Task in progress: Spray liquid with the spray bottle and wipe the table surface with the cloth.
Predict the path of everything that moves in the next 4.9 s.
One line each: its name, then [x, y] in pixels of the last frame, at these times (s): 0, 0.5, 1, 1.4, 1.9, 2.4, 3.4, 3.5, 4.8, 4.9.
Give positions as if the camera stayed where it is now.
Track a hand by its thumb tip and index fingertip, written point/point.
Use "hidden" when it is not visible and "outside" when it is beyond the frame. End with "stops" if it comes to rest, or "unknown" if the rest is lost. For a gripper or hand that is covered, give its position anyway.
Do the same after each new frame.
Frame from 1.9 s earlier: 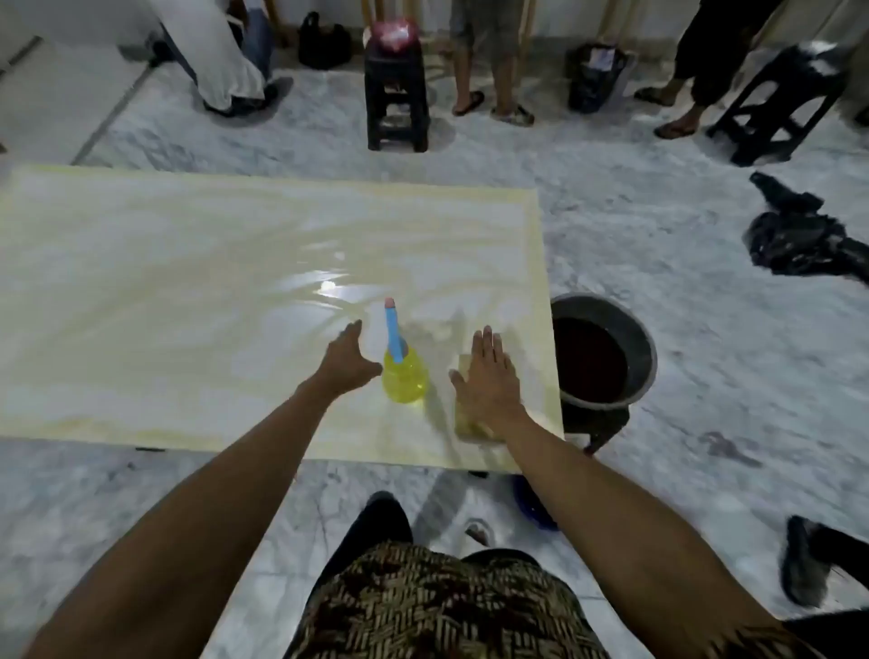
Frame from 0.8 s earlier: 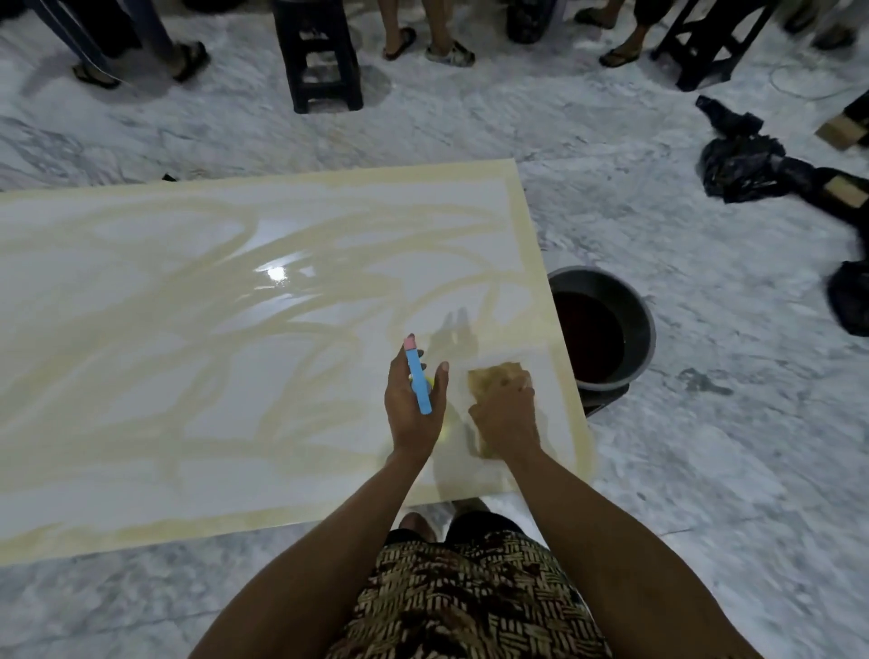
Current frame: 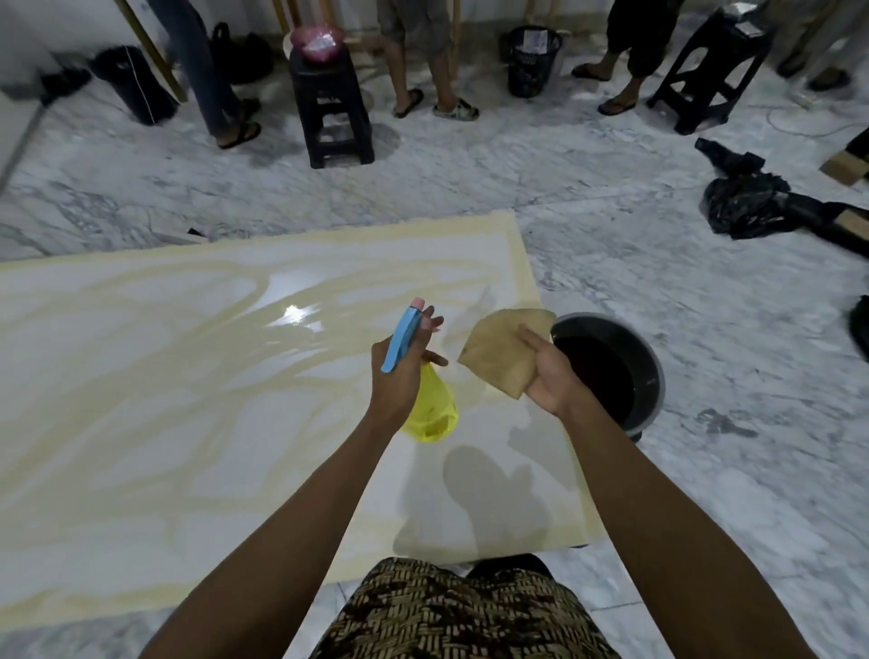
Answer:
yellow spray bottle with blue head: [425, 387] [388, 396] [385, 389] [403, 385] [423, 343] [413, 345] [387, 400] [377, 372] [306, 438] [303, 405]
folded tan cloth: [505, 351] [473, 312] [470, 299] [484, 295] [506, 257] [483, 268] [486, 276] [455, 221] [441, 339] [426, 254]
left hand: [421, 322]/[417, 300] [425, 313]/[436, 309] [435, 308]/[431, 328] [454, 312]/[445, 336] [440, 279]/[451, 262] [428, 283]/[437, 264] [406, 332]/[418, 302] [393, 310]/[405, 278] [325, 342]/[336, 369] [323, 315]/[333, 337]
right hand: [517, 328]/[501, 333] [497, 280]/[468, 293] [486, 267]/[458, 284] [508, 267]/[475, 280] [506, 255]/[506, 251] [462, 286]/[459, 264] [480, 256]/[477, 264] [458, 234]/[458, 225] [442, 313]/[436, 329] [427, 257]/[431, 264]

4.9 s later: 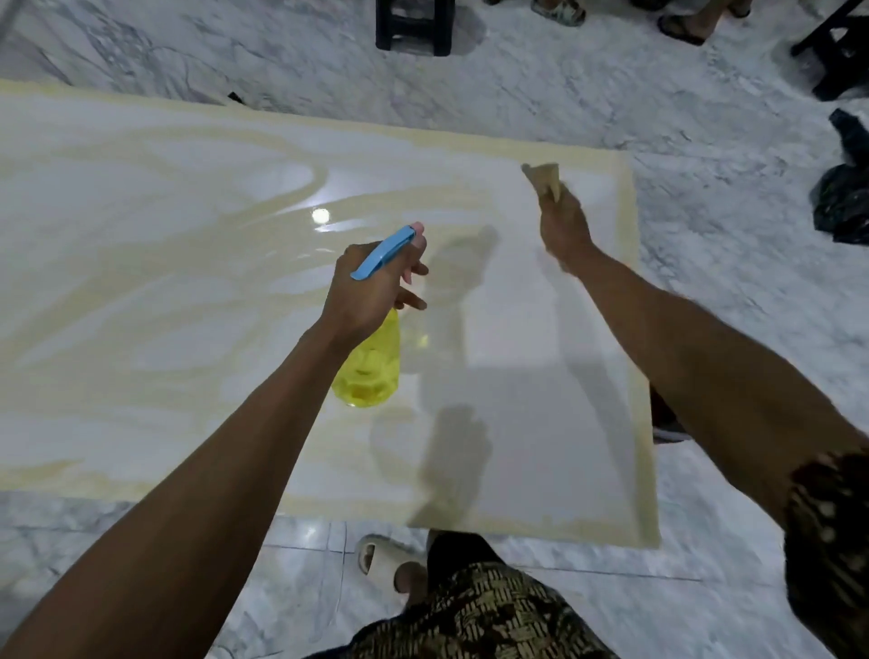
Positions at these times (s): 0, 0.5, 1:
yellow spray bottle with blue head: [372, 340] [356, 302] [297, 464]
folded tan cloth: [545, 185] [486, 205] [447, 418]
left hand: [419, 236]/[423, 266] [389, 216]/[395, 213] [349, 361]/[355, 378]
right hand: [541, 189]/[538, 199] [456, 220]/[460, 193] [418, 442]/[420, 403]

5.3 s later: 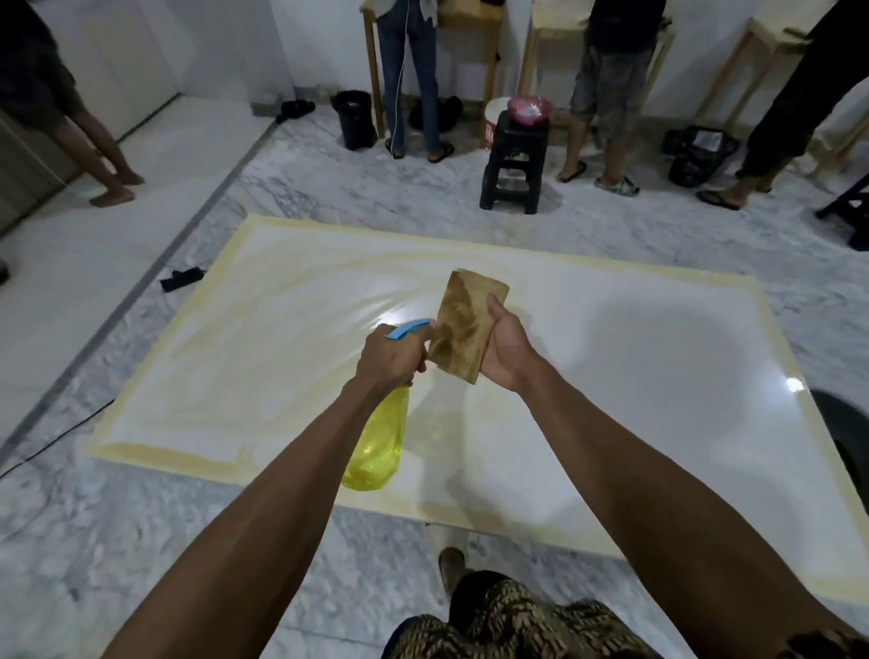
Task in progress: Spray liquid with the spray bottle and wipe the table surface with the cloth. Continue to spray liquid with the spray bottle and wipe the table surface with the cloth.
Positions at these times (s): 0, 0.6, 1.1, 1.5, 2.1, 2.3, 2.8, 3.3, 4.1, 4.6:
yellow spray bottle with blue head: [382, 419] [447, 318] [419, 343] [378, 413] [366, 340] [378, 314] [355, 344] [340, 330] [303, 368] [236, 408]
folded tan cloth: [467, 325] [548, 246] [510, 313] [463, 452] [500, 252] [499, 260] [415, 408] [468, 266] [399, 399] [357, 417]
left hand: [434, 326]/[427, 357] [476, 252]/[476, 278] [449, 282]/[449, 309] [418, 334]/[414, 366] [406, 269]/[406, 290] [411, 252]/[411, 273] [392, 280]/[386, 310] [375, 265]/[375, 292] [341, 301]/[338, 331] [295, 328]/[288, 360]
right hand: [493, 299]/[455, 311] [546, 249]/[547, 256] [489, 324]/[491, 311] [438, 470]/[442, 446] [502, 254]/[501, 265] [485, 262]/[497, 255] [389, 418]/[393, 414] [467, 251]/[465, 267] [381, 421]/[376, 401] [372, 392]/[360, 407]

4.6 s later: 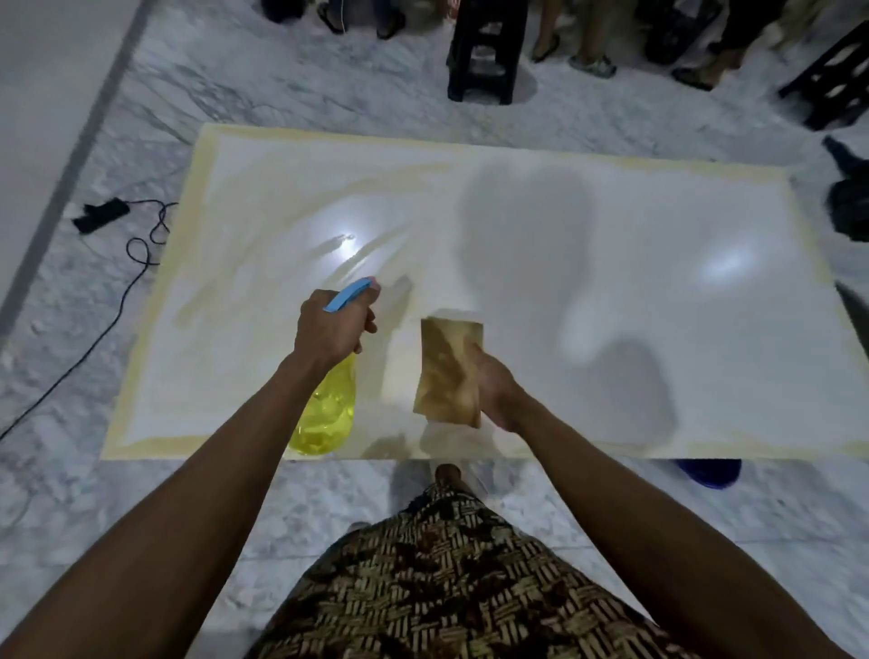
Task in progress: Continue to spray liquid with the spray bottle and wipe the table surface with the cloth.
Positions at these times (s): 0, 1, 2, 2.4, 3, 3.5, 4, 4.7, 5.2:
yellow spray bottle with blue head: [327, 387] [351, 236] [247, 442] [176, 479] [174, 410] [257, 243] [275, 251] [216, 401] [235, 259]
folded tan cloth: [449, 371] [457, 172] [367, 391] [297, 336] [271, 285] [419, 139] [411, 204] [318, 390] [380, 131]
left hand: [375, 280]/[374, 320] [379, 156]/[378, 196] [301, 328]/[303, 375] [241, 348]/[231, 401] [212, 284]/[222, 332] [290, 148]/[298, 177] [307, 167]/[311, 203] [262, 294]/[262, 339] [266, 161]/[272, 195]
right hand: [466, 342]/[445, 359] [432, 183]/[436, 168] [375, 361]/[363, 375] [318, 301]/[281, 312] [288, 244]/[253, 263] [420, 143]/[421, 157] [384, 216]/[391, 203] [320, 386]/[331, 399] [382, 141]/[386, 146]

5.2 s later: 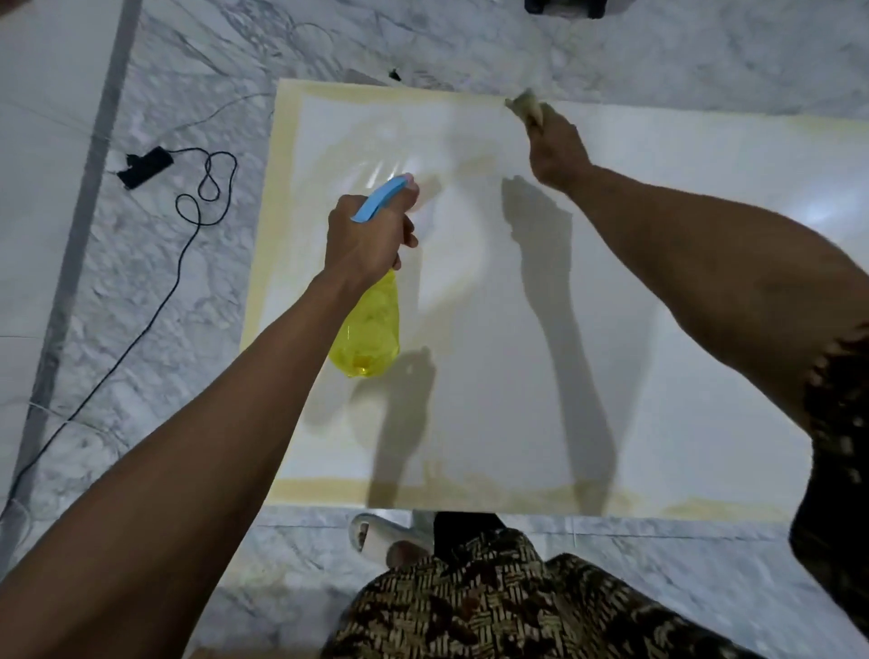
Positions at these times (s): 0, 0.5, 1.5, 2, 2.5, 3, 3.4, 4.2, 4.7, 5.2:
yellow spray bottle with blue head: [369, 304] [350, 305] [296, 393] [283, 259] [255, 385] [214, 535] [202, 449] [254, 236] [206, 383] [159, 456]
folded tan cloth: [525, 110] [487, 182] [472, 267] [451, 125] [427, 321] [387, 478] [382, 335] [400, 125] [371, 331] [292, 441]
left hand: [410, 177]/[413, 220] [381, 194]/[386, 241] [339, 267]/[347, 299] [311, 143]/[322, 186] [292, 267]/[304, 297] [264, 417]/[276, 439] [251, 327]/[260, 358] [272, 123]/[286, 161] [247, 270]/[255, 318] [204, 340]/[213, 386]
right hand: [531, 125]/[527, 128] [454, 201]/[464, 180] [477, 229]/[468, 251] [416, 142]/[434, 121] [402, 344]/[410, 328] [378, 492]/[386, 467] [393, 293]/[375, 315] [364, 143]/[378, 121] [342, 357]/[350, 334] [302, 430]/[305, 446]

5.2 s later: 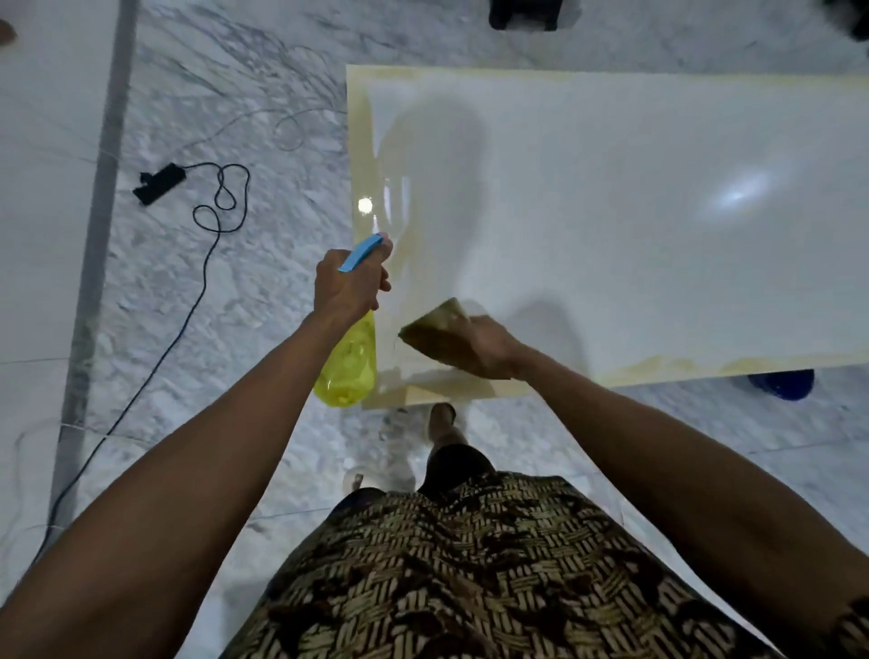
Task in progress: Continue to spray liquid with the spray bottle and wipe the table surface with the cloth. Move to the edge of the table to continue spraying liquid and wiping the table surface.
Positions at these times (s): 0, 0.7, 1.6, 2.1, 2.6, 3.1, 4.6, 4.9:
yellow spray bottle with blue head: [348, 341] [340, 172] [317, 335] [324, 403] [331, 380] [300, 399] [195, 276] [210, 209]
folded tan cloth: [437, 333] [418, 73] [413, 282] [410, 367] [496, 297] [394, 384] [326, 162] [373, 158]
left hand: [385, 234]/[385, 278] [352, 64]/[359, 110] [343, 227]/[348, 273] [360, 286]/[362, 324] [374, 263]/[371, 310] [341, 281]/[341, 326] [218, 95]/[244, 172] [243, 75]/[252, 138]
right hand: [450, 318]/[445, 339] [411, 79]/[409, 66] [391, 308]/[384, 287] [398, 376]/[396, 370] [489, 299]/[498, 301] [372, 386]/[387, 386] [353, 103]/[317, 124] [383, 116]/[372, 139]

